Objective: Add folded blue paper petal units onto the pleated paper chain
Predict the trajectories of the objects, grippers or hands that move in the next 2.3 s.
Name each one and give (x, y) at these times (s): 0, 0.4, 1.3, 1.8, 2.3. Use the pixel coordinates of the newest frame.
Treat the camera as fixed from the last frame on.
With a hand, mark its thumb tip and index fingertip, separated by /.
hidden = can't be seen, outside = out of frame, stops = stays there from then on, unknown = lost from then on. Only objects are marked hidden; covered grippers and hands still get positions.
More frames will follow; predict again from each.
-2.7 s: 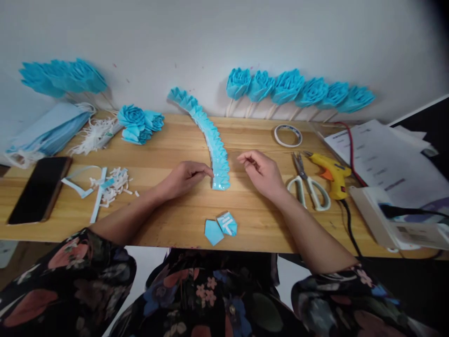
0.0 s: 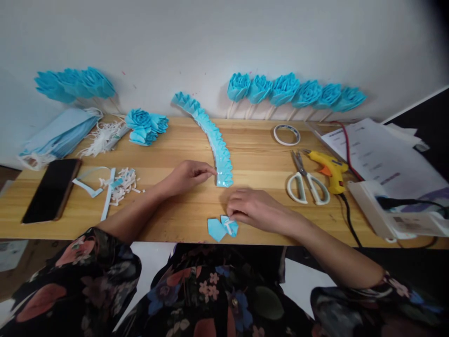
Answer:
folded blue petal with white stripes: (230, 226) (237, 182) (227, 165) (228, 169) (224, 156)
left hand: (211, 174)/(217, 176) (212, 157)/(214, 158) (232, 162)/(218, 172) (232, 170)/(219, 177) (228, 159)/(216, 166)
right hand: (229, 216)/(232, 219) (240, 178)/(240, 180) (228, 159)/(236, 169) (223, 162)/(235, 174) (228, 159)/(232, 172)

